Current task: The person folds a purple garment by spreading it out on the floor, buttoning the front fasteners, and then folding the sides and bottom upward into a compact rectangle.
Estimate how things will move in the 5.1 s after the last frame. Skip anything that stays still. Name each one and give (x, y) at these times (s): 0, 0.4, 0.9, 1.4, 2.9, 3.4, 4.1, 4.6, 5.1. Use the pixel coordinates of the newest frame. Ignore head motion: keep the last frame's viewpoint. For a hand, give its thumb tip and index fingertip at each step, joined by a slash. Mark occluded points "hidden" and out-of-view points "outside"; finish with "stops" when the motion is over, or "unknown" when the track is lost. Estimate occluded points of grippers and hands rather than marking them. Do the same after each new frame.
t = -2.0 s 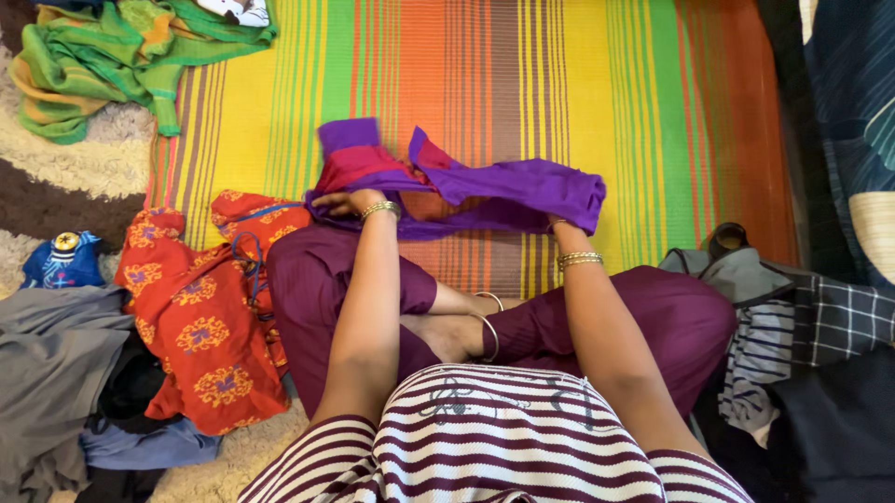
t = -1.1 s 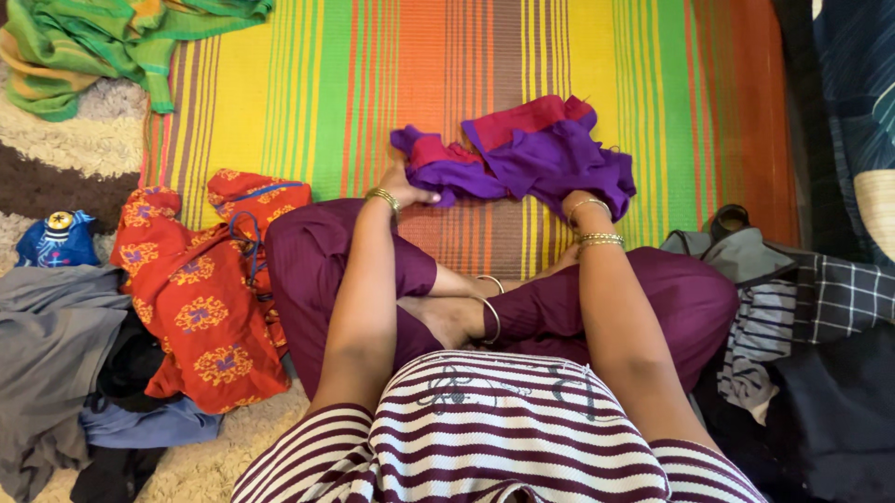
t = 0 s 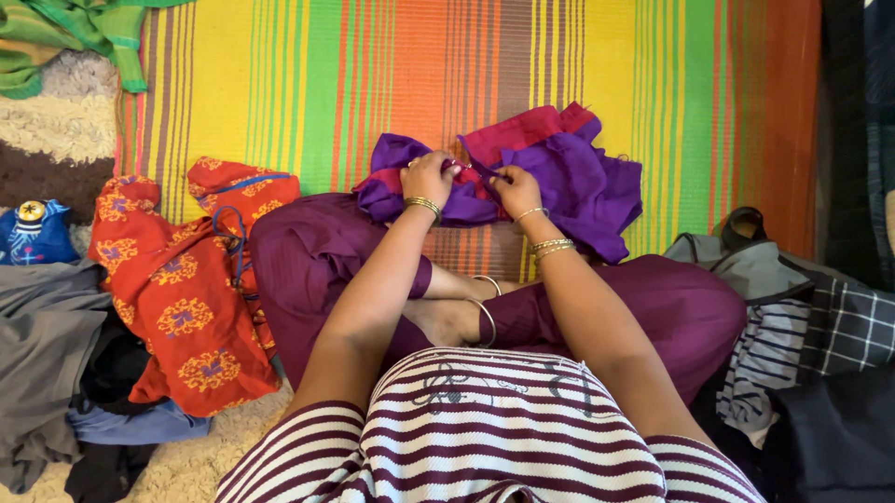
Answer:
purple blouse with red lining: (510, 168) (505, 164) (517, 169) (517, 170) (521, 168) (523, 168) (521, 167) (525, 170) (501, 188)
left hand: (456, 168)/(447, 158) (447, 151)/(440, 148) (468, 169)/(467, 171) (458, 160)/(455, 163) (471, 169)/(467, 165) (472, 167)/(465, 163) (477, 174)/(471, 168) (471, 167)/(467, 158) (458, 158)/(437, 149)
right hand: (493, 180)/(494, 176) (490, 177)/(491, 173) (478, 174)/(484, 155) (475, 186)/(481, 164) (480, 185)/(485, 148) (487, 166)/(492, 160) (484, 171)/(487, 166) (487, 162)/(485, 147) (561, 137)/(563, 133)

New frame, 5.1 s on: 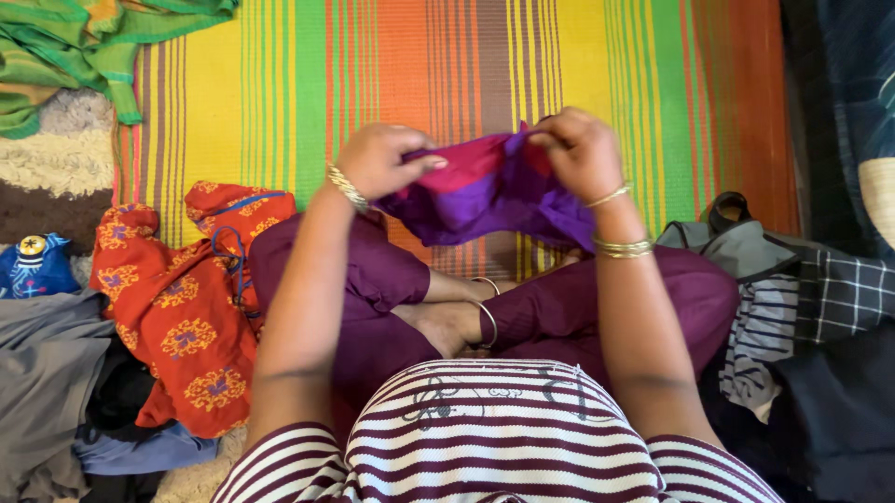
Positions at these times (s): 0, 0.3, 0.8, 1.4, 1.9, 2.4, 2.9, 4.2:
purple blouse with red lining: (482, 193) (496, 187) (487, 150) (458, 173) (457, 164) (457, 171) (462, 170) (464, 180)
left hand: (438, 166)/(416, 159) (384, 148)/(372, 140) (320, 112)/(316, 103) (277, 129)/(285, 114) (398, 167)/(398, 143) (435, 222)/(435, 214) (468, 199)/(455, 182) (479, 193)/(464, 183)
right hand: (538, 138)/(540, 133) (592, 154)/(596, 150) (621, 142)/(644, 134) (630, 125)/(640, 128) (500, 182)/(520, 176) (522, 169)/(527, 159) (477, 196)/(485, 184) (489, 180)/(489, 174)

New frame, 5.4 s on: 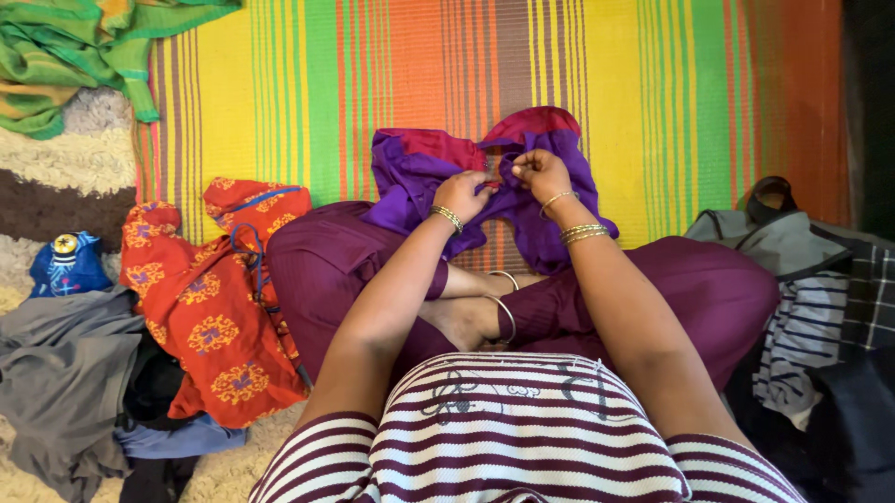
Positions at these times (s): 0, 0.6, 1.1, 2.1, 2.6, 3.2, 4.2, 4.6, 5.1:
purple blouse with red lining: (489, 182) (496, 175) (498, 178) (491, 177) (496, 195) (485, 15) (483, 110) (483, 152) (485, 115)
left hand: (491, 190)/(496, 179) (492, 195)/(491, 184) (489, 194)/(490, 194) (490, 172)/(476, 136) (484, 144)/(452, 106) outside (354, 161)/(335, 133) (345, 157)/(309, 140) (330, 159)/(291, 152)
right hand: (514, 170)/(516, 164) (507, 190)/(508, 178) (508, 187)/(509, 179) (494, 154)/(495, 146) (601, 93)/(599, 97) outside (682, 169)/(679, 175) (826, 55)/(810, 55) (634, 140)/(656, 113)

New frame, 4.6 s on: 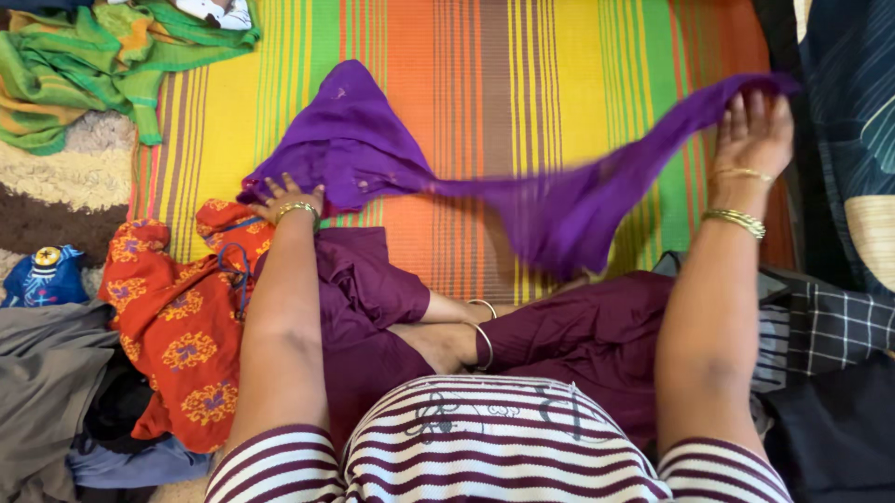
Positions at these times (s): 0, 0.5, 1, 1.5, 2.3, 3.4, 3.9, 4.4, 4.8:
purple blouse with red lining: (454, 189) (458, 156) (459, 166) (464, 181) (460, 180) (452, 180) (438, 179) (446, 180) (421, 161)
left hand: (321, 187)/(287, 169) (307, 188)/(268, 179) (306, 188)/(266, 180) (423, 147)/(414, 122) (560, 204)/(561, 199) (491, 121)/(495, 123) (510, 130)/(512, 136) outside (404, 147)/(391, 118)
right hand: (748, 122)/(736, 121) (593, 186)/(613, 163) (655, 142)/(666, 132) (567, 163)/(571, 155) (539, 149)/(535, 145) (508, 153)/(504, 146) (511, 142)/(512, 131) (592, 155)/(585, 123) (509, 169)/(526, 143)

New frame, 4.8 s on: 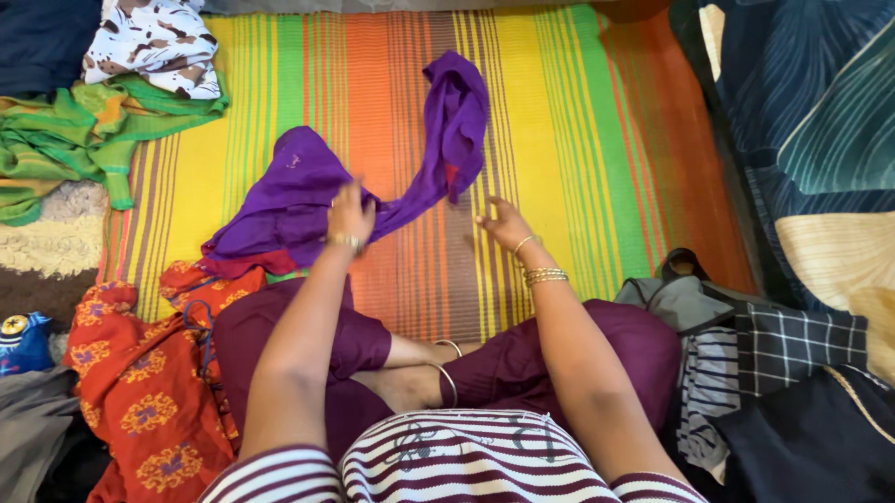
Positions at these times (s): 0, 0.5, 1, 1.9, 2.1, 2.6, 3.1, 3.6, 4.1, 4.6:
purple blouse with red lining: (392, 214) (394, 220) (430, 213) (426, 225) (420, 236) (417, 231) (399, 236) (400, 242) (388, 236) (403, 236)
left hand: (373, 202)/(360, 175) (420, 249)/(426, 225) (409, 235)/(412, 221) (402, 242)/(403, 233) (399, 253)/(398, 250) (262, 219)/(240, 207) (226, 217)/(212, 216) (245, 204)/(230, 208) (264, 234)/(229, 224) (312, 235)/(298, 202)
right hand: (476, 217)/(491, 191) (501, 159)/(501, 158) (689, 194)/(706, 185) (473, 233)/(478, 206) (461, 254)/(463, 228) (486, 240)/(489, 231) (447, 239)/(452, 226) (284, 176)/(297, 166) (369, 128)/(366, 125) (419, 211)/(427, 204)

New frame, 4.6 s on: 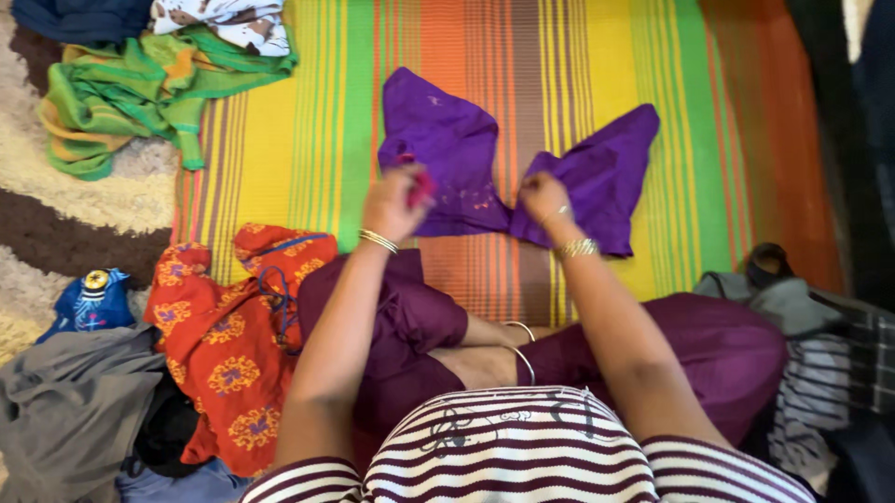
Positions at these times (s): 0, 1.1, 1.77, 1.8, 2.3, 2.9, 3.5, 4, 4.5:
purple blouse with red lining: (509, 212) (526, 224) (537, 229) (536, 229) (541, 226) (524, 213) stops
left hand: (428, 207)/(417, 174) (480, 251)/(471, 234) (447, 232)/(445, 227) (447, 232)/(444, 227) (468, 223)/(455, 224) (497, 229)/(485, 203) (474, 227)/(478, 225) (480, 222)/(484, 204) (500, 273)/(493, 264)
right hand: (520, 187)/(528, 179) (527, 249)/(544, 240) (735, 174)/(727, 176) (755, 174)/(746, 175) (646, 193)/(643, 191) (528, 262)/(543, 246) (532, 258)/(541, 254) (514, 273)/(527, 260) (532, 276)/(532, 273)

